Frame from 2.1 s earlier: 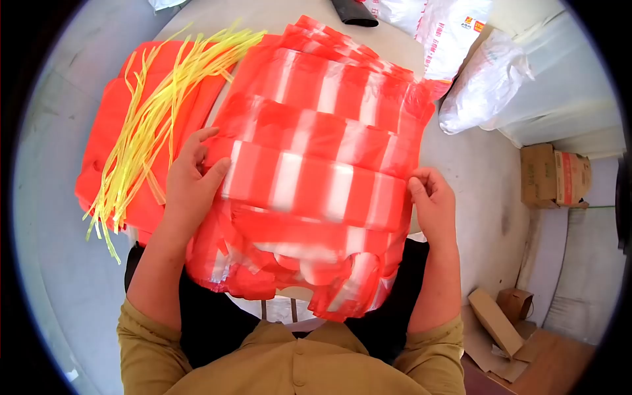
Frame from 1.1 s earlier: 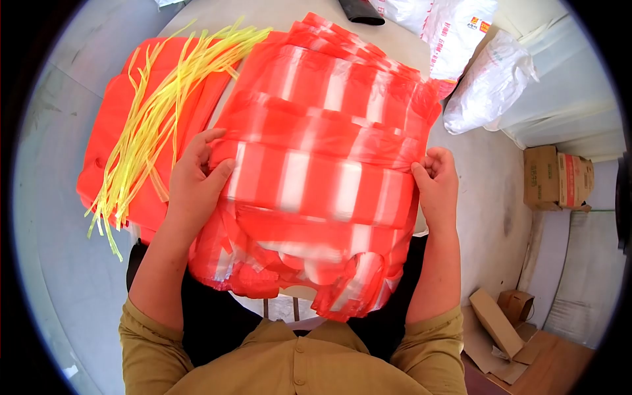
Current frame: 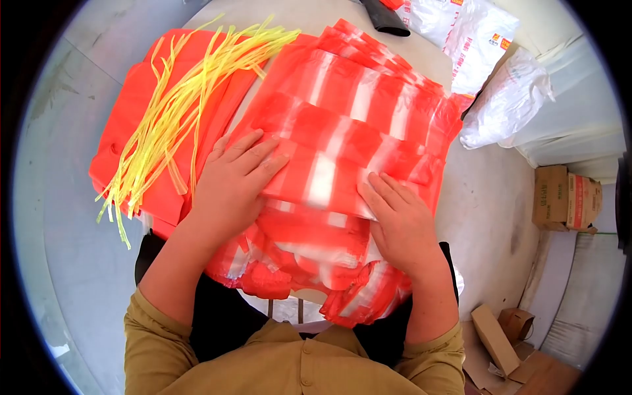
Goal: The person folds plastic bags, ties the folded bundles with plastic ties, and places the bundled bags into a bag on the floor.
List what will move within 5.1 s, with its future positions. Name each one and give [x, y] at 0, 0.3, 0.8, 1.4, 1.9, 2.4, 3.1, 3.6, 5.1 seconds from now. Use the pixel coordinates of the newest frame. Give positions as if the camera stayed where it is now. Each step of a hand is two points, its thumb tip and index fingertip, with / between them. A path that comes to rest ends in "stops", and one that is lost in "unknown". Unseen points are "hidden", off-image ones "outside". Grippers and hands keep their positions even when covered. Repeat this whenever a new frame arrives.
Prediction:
folded bundle of red-and-white striped plastic bags: [324, 176] [328, 177] [332, 181] [334, 181] [322, 180] [360, 170] [344, 190] [345, 192] [345, 178]
left hand: [252, 190]/[284, 156] [243, 191]/[272, 168] [256, 171]/[242, 117] [250, 166]/[245, 129] [280, 192]/[300, 167] [279, 210]/[283, 190] [310, 242]/[311, 178] [327, 265]/[333, 194] [318, 254]/[346, 223]
right hand: [381, 218]/[366, 185] [409, 221]/[402, 191] [419, 187]/[420, 183] [422, 175]/[432, 158] [385, 203]/[370, 175] [449, 172]/[464, 150] [378, 201]/[378, 187] [330, 231]/[323, 221] [372, 149]/[371, 120]

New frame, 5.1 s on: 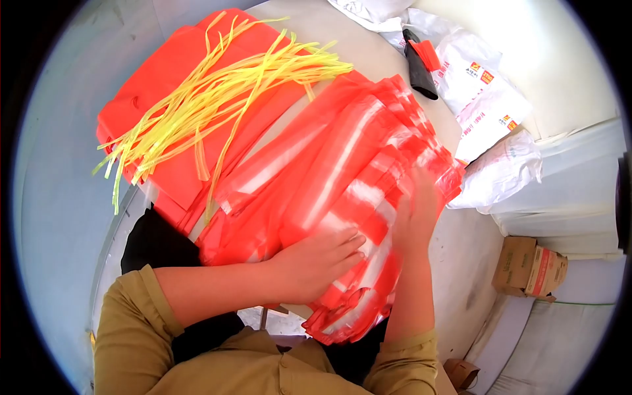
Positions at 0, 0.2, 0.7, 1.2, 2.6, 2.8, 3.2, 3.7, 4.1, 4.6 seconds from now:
folded bundle of red-and-white striped plastic bags: [367, 214] [368, 216] [363, 219] [366, 223] [355, 228] [360, 225] [375, 228] [360, 240] [343, 230] [342, 232]
yellow plastic tie: [235, 128] [235, 128] [235, 128] [235, 128] [235, 128] [235, 128] [235, 125] [322, 153] [328, 174] [319, 185]
left hand: [326, 273]/[359, 251] [328, 279]/[362, 255] [332, 281]/[363, 256] [339, 265]/[352, 216] [327, 320]/[355, 289] [336, 305]/[354, 285] [238, 152]/[234, 137] [321, 205]/[330, 195] [336, 240]/[330, 209] [345, 240]/[337, 200]
right hand: [395, 197]/[400, 172] [349, 232]/[347, 198] [392, 202]/[416, 176] [394, 237]/[414, 212] [352, 234]/[397, 198] [359, 230]/[403, 195] [383, 230]/[411, 197] [382, 232]/[382, 202] [362, 242]/[382, 203] [372, 244]/[383, 204]

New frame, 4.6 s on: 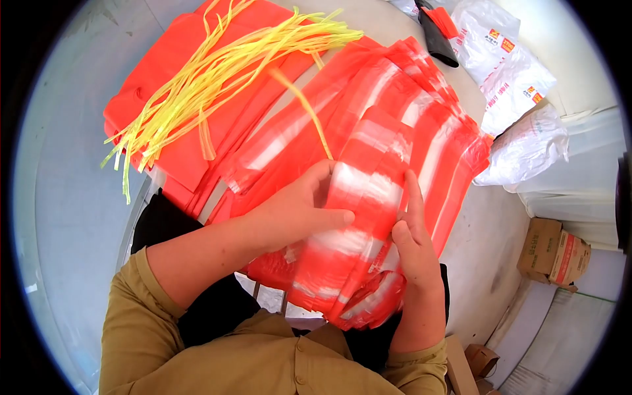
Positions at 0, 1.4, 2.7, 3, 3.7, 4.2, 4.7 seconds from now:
yellow plastic tie: [330, 156] [399, 202] [357, 211] [357, 220] [350, 205] [348, 203] [350, 199]
left hand: [358, 217]/[352, 172] [331, 201]/[343, 190] [336, 216]/[338, 205] [337, 225]/[347, 211] [322, 199]/[329, 201] [333, 212]/[328, 184] [330, 202]/[324, 175]
right hand: [391, 220]/[403, 175] [438, 191]/[429, 191] [351, 225]/[350, 218] [362, 221]/[364, 216] [366, 227]/[367, 207] [361, 235]/[361, 217] [366, 230]/[369, 221]

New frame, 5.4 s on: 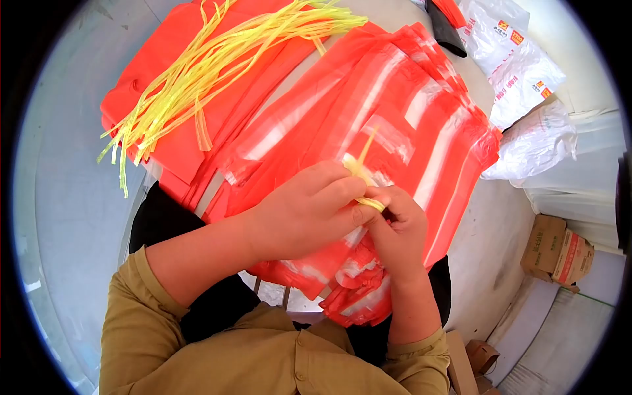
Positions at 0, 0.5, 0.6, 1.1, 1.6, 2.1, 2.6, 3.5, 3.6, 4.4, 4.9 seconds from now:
folded bundle of red-and-white striped plastic bags: [352, 199] [352, 199] [352, 199] [352, 199] [352, 199] [352, 199] [352, 199] [362, 196] [368, 195] [375, 206] [374, 201]
yellow plastic tie: [367, 198] [369, 201] [363, 200] [361, 206] [360, 204] [358, 209] [352, 203] [358, 198] [362, 192] [372, 208] [370, 201]
left hand: [351, 223]/[365, 208] [343, 207]/[350, 194] [341, 205]/[347, 193] [347, 214]/[344, 204] [346, 207]/[348, 199] [344, 201]/[347, 191] [335, 191]/[338, 185] [334, 212]/[334, 171] [339, 225]/[338, 173] [354, 224]/[351, 188] [351, 221]/[350, 188]
right hand: [366, 200]/[363, 198] [357, 208]/[360, 199] [356, 211]/[359, 200] [360, 205]/[356, 189] [360, 205]/[362, 196] [361, 221]/[360, 205] [358, 216]/[356, 212] [378, 221]/[399, 177] [388, 221]/[410, 174] [409, 206]/[436, 174] [391, 215]/[419, 175]

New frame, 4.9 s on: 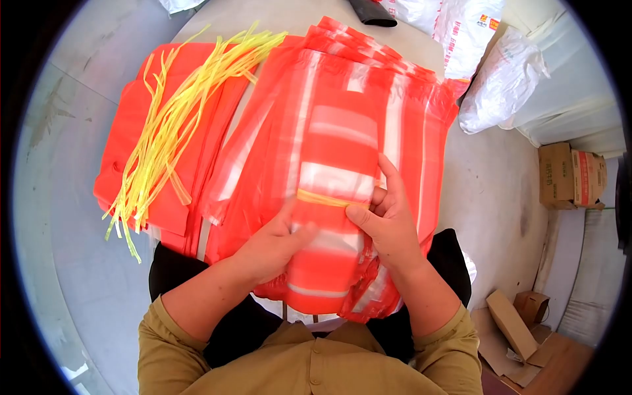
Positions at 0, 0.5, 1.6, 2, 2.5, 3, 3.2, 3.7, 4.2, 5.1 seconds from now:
folded bundle of red-and-white striped plastic bags: [334, 199] [373, 182] [373, 196] [377, 195] stops
yellow plastic tie: [331, 200] [371, 178] [371, 187] [370, 184] [374, 186] [373, 185] [375, 185] [375, 189] [380, 190] [381, 183]
left hand: [316, 224]/[313, 195] [327, 255]/[329, 197] [327, 265]/[345, 225] [326, 268]/[346, 227] [325, 266]/[345, 227] [322, 265]/[343, 226] [321, 266]/[342, 227] [319, 266]/[342, 227] [322, 266]/[344, 224] [334, 277]/[348, 226]
right hand: [349, 207]/[373, 159] [397, 192]/[428, 153] [360, 210]/[360, 173] [371, 206]/[358, 183] [386, 180]/[377, 156] [382, 193]/[379, 153] [381, 196]/[379, 154] [379, 220]/[378, 157] [406, 193]/[411, 156] [390, 201]/[415, 154]

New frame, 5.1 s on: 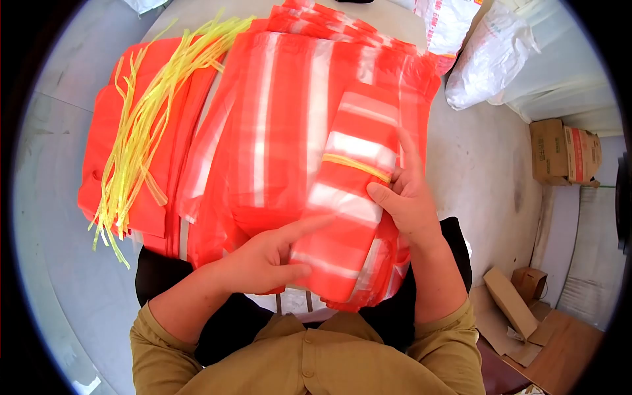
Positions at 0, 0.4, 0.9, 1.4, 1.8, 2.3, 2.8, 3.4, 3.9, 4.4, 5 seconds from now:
folded bundle of red-and-white striped plastic bags: [355, 178] [316, 182] [298, 182] [299, 185] [299, 186] [301, 193] [310, 201] [314, 202] [318, 196] [303, 183] [299, 177]
yellow plastic tie: [357, 165] [316, 183] [298, 181] [299, 185] [299, 188] [301, 194] [312, 211] [315, 212] [317, 204] [302, 178] [298, 171]
left hand: [312, 271]/[325, 214] [291, 232]/[275, 158] [277, 216]/[270, 185] [279, 218]/[268, 189] [278, 216]/[269, 183] [281, 219]/[275, 192] [285, 226]/[286, 205] [287, 223]/[284, 209] [286, 222]/[280, 187] [281, 210]/[278, 169] [277, 202]/[270, 164]
right hand: [370, 185]/[396, 131] [340, 194]/[367, 126] [326, 188]/[334, 167] [327, 192]/[335, 175] [330, 189]/[336, 181] [321, 193]/[316, 164] [339, 185]/[340, 139] [336, 179]/[346, 137] [343, 169]/[356, 129] [339, 175]/[366, 125] [332, 182]/[333, 171]

